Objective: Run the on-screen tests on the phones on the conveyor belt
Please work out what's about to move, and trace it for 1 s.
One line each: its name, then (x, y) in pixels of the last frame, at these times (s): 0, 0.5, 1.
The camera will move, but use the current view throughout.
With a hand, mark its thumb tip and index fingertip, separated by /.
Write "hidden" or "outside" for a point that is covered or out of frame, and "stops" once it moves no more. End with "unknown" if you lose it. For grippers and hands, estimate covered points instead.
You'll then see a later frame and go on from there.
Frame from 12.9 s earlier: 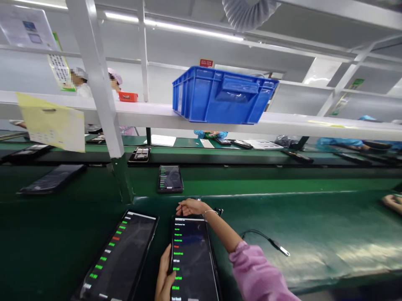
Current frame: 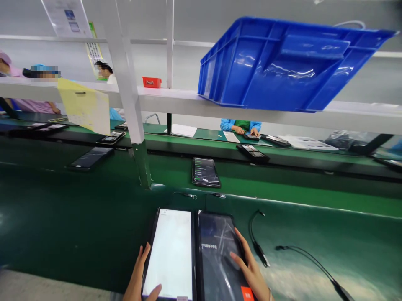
right hand: (234, 250)/(235, 231) (234, 251)/(236, 231) (235, 267)/(237, 239)

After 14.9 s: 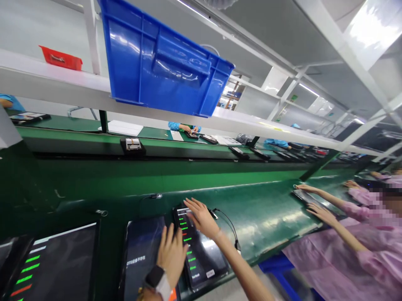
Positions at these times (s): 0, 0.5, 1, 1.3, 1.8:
black tablet: (60, 266) (60, 266) (60, 266) outside (61, 294)
short adapter cable with key-ring USB drive: (100, 213) (100, 213) (100, 213) (92, 214) (79, 213)

